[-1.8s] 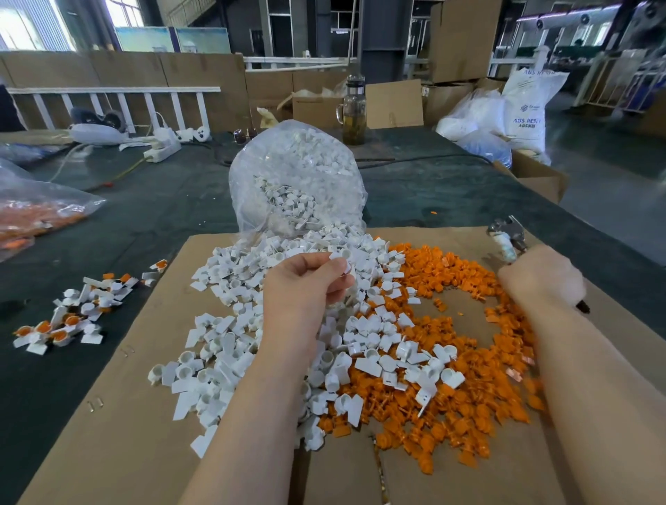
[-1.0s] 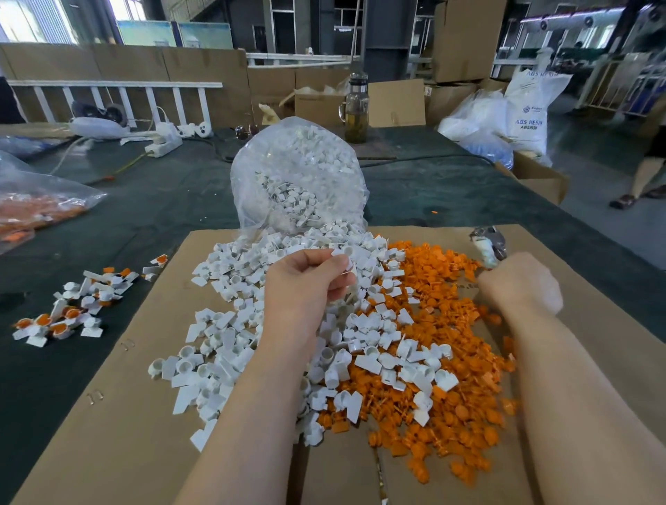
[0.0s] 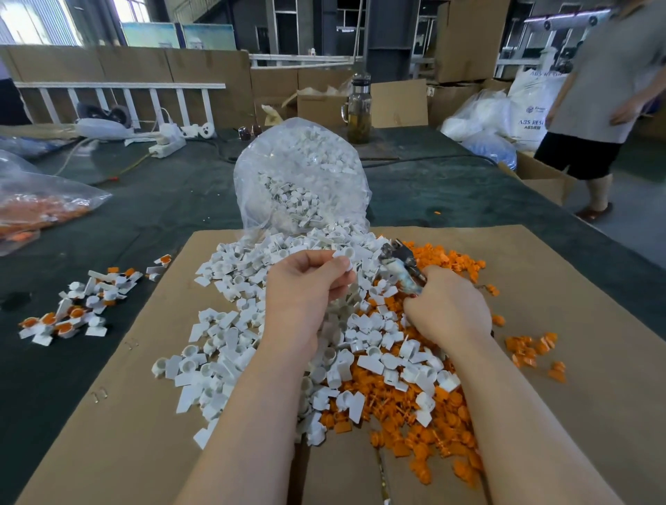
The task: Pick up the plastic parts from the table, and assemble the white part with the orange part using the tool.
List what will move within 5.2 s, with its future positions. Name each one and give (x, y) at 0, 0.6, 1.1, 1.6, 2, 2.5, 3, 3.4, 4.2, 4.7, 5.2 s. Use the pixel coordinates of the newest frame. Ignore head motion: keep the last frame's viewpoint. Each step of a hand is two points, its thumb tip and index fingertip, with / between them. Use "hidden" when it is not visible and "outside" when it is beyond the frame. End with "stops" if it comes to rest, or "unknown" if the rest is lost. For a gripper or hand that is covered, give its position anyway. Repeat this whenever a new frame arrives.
metal pliers with taped red handles: (402, 269) (400, 225) (396, 227) (394, 226) (389, 226) (382, 234) (376, 258) (374, 262) (376, 255) (396, 257) (393, 270)
white plastic part: (341, 255) (347, 256) (358, 256) (364, 254) (364, 256) (350, 252) (339, 242) (339, 242) (220, 238) hidden hidden
orange plastic part: hidden (373, 257) (373, 255) (376, 253) (376, 253) (357, 251) (345, 240) (345, 240) (213, 235) (136, 302) hidden
left hand: (346, 261)/(342, 258) (352, 263)/(349, 259) (363, 262)/(360, 261) (368, 259)/(365, 256) (369, 259)/(365, 257) (353, 250)/(347, 254) (341, 242)/(338, 242) (341, 244)/(341, 244) (222, 241)/(226, 237) (151, 296)/(153, 277) (332, 272)/(336, 261)
right hand: (413, 296)/(419, 292) (376, 256)/(378, 245) (374, 254)/(386, 252) (371, 255)/(383, 253) (370, 257)/(381, 257) (371, 270)/(371, 259) (369, 299)/(366, 285) (371, 300)/(364, 292) (380, 287)/(378, 278) (412, 280)/(412, 282) (389, 287)/(411, 298)

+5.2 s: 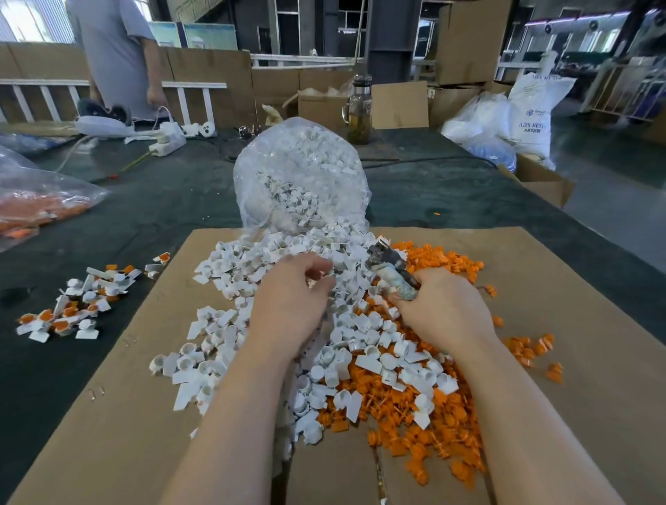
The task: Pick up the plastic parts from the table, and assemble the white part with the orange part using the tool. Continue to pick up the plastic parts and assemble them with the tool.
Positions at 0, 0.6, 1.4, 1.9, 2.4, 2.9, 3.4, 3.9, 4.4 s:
metal pliers with taped red handles: (391, 271) (377, 276) (390, 247) (388, 234) (386, 235) (394, 229) (393, 231) (381, 236) (383, 234)
white plastic part: hidden (328, 273) (320, 251) (346, 273) (351, 257) (350, 254) (364, 254) (360, 259) (358, 256)
orange plastic part: hidden hidden (386, 270) (373, 260) (365, 263) (365, 255) (374, 251) (370, 257) (366, 256)
left hand: (330, 272)/(335, 260) (328, 271)/(326, 269) (324, 252)/(320, 255) (349, 270)/(348, 267) (354, 266)/(356, 255) (357, 263)/(351, 263) (368, 261)/(363, 263) (360, 258)/(357, 265) (360, 251)/(354, 265)
right hand: (387, 288)/(409, 298) (376, 294)/(392, 299) (378, 270)/(391, 264) (373, 260)/(373, 247) (368, 263)/(367, 251) (370, 255)/(373, 251) (373, 250)/(384, 255) (367, 262)/(378, 262) (368, 257)/(378, 269)

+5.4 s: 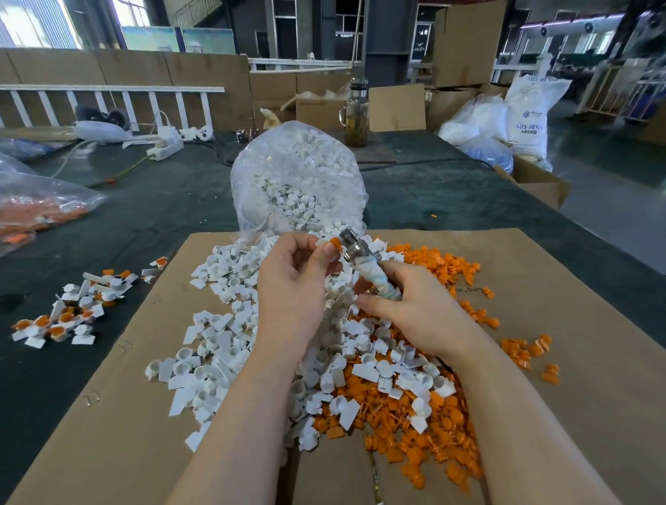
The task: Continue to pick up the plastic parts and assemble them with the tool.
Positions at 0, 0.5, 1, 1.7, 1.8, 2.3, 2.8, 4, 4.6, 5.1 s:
metal pliers with taped red handles: (365, 262) (363, 266) (360, 265) (360, 265) (360, 261) (343, 251) (418, 244) (378, 243) (365, 228) (389, 226)
white plastic part: (326, 245) (327, 244) (323, 242) (107, 318) stops
orange plastic part: (335, 243) (336, 243) (329, 239) (133, 302) (105, 311) stops
white plastic part: hidden hidden hidden hidden hidden hidden hidden (330, 262) (352, 260) (339, 256)
left hand: (328, 241)/(327, 247) (333, 243)/(332, 249) (325, 242)/(325, 246) (164, 272)/(165, 264) (207, 233)/(208, 233) (361, 270)/(355, 252) (315, 269)/(299, 259) (335, 261)/(331, 248) (359, 262)/(354, 246) (342, 252)/(340, 241)
right hand: (352, 295)/(362, 293) (359, 295)/(356, 297) (358, 295)/(363, 299) (356, 293)/(370, 294) (358, 290)/(368, 291) (349, 304)/(350, 271) (435, 292)/(456, 272) (379, 277)/(389, 286) (359, 271)/(359, 276) (381, 266)/(386, 282)

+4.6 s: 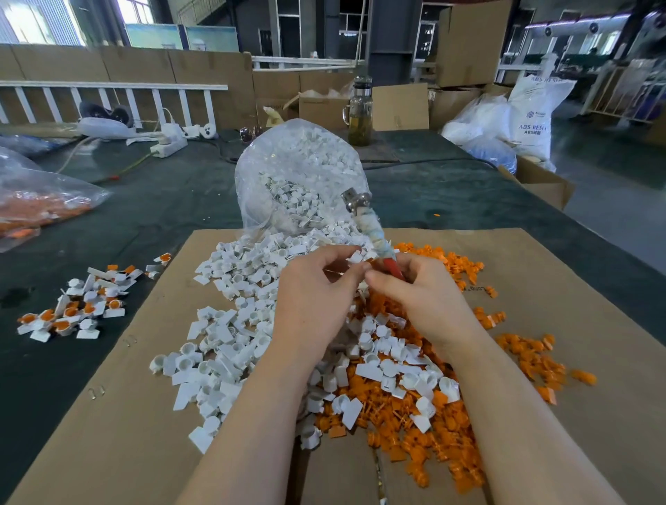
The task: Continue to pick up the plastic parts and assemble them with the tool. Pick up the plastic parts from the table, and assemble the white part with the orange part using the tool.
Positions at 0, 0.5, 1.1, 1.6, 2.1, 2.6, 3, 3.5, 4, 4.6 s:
metal pliers with taped red handles: (369, 226) (393, 223) (357, 269) (376, 226) (373, 219) (394, 209) (387, 211) (382, 214) (382, 214) (373, 216)
white plastic part: (356, 257) (344, 253) (311, 248) (346, 262) (364, 263) (338, 258) (350, 256) (351, 255) (361, 255) (360, 260)
orange plastic part: hidden hidden hidden (374, 270) (370, 268) (372, 260) (368, 257) (365, 254) (372, 254) (371, 258)
left hand: (363, 260)/(358, 244) (347, 249)/(344, 239) (312, 245)/(315, 240) (349, 267)/(357, 258) (361, 262)/(368, 261) (354, 267)/(345, 252) (358, 268)/(351, 252) (357, 261)/(351, 260) (364, 263)/(363, 261) (366, 266)/(362, 266)
right hand: (363, 269)/(363, 273) (385, 264)/(390, 280) (366, 293)/(381, 300) (366, 271)/(374, 270) (361, 271)/(369, 259) (371, 263)/(377, 246) (372, 258)/(375, 245) (368, 258)/(374, 241) stops

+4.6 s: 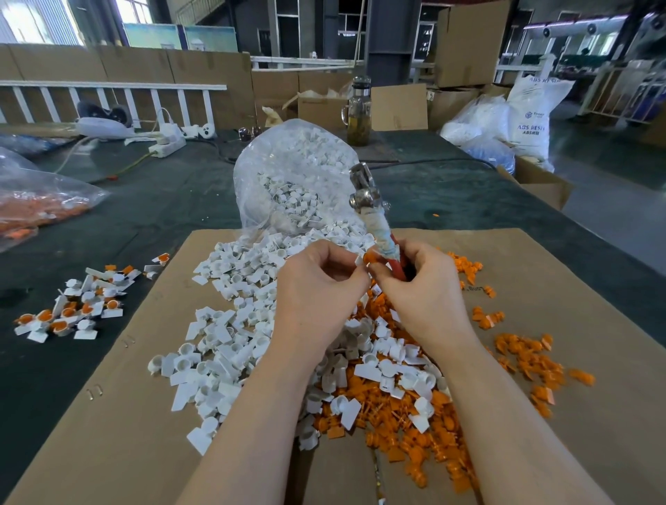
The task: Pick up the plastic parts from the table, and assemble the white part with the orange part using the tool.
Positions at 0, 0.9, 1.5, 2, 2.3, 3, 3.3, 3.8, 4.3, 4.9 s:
metal pliers with taped red handles: (373, 216) (365, 246) (357, 259) (356, 262) (362, 248) (404, 248) (391, 262) (385, 272) (381, 273) (379, 275)
white plastic part: (360, 259) (326, 243) (319, 238) (317, 237) (267, 233) (175, 273) (137, 290) stops
orange plastic part: (370, 257) (333, 240) (326, 238) (323, 239) (260, 226) (172, 276) (136, 297) stops
left hand: (365, 265)/(362, 266) (327, 241)/(325, 245) (323, 241)/(321, 243) (317, 242)/(319, 243) (265, 233)/(267, 232) (162, 276)/(163, 264) (288, 250)/(286, 244) (324, 286)/(327, 280) (316, 271)/(324, 271) (323, 276)/(326, 265)
right hand: (368, 260)/(371, 241) (370, 302)/(368, 288) (368, 312)/(368, 296) (375, 303)/(371, 310) (373, 284)/(378, 295) (414, 279)/(422, 300) (402, 286)/(413, 300) (397, 300)/(408, 304) stops

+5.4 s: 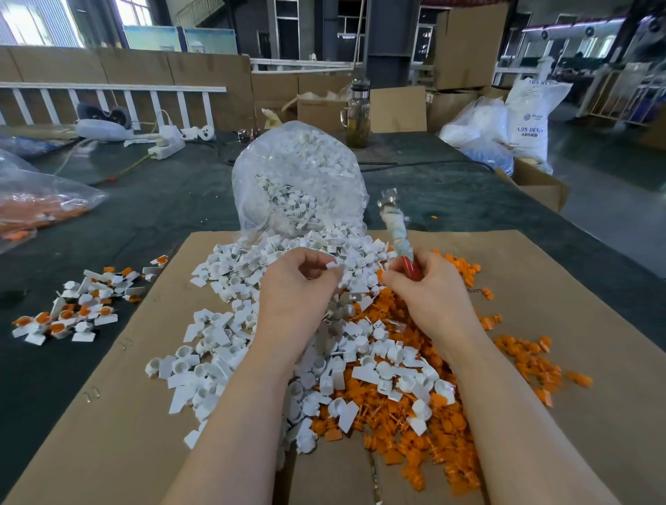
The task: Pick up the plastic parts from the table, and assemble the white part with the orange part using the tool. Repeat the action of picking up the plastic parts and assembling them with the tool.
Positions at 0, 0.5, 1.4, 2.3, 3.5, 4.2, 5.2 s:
metal pliers with taped red handles: (395, 226) (380, 223) (380, 221) (369, 224) (358, 265) (359, 262) (392, 270)
white plastic part: (333, 266) (348, 264) (351, 262) (353, 262) (317, 246) (283, 240) hidden
orange plastic part: (381, 275) (366, 266) (364, 259) (364, 260) (326, 243) (275, 232) hidden
left hand: (340, 263)/(334, 260) (358, 269)/(350, 263) (359, 268)/(353, 264) (363, 259)/(357, 261) (323, 248)/(322, 246) (278, 240)/(278, 237) (291, 251)/(290, 246)
right hand: (382, 268)/(388, 268) (363, 266)/(366, 264) (364, 257)/(373, 250) (369, 267)/(365, 262) (371, 314)/(373, 308) (368, 296)/(375, 302) (406, 295)/(413, 299)

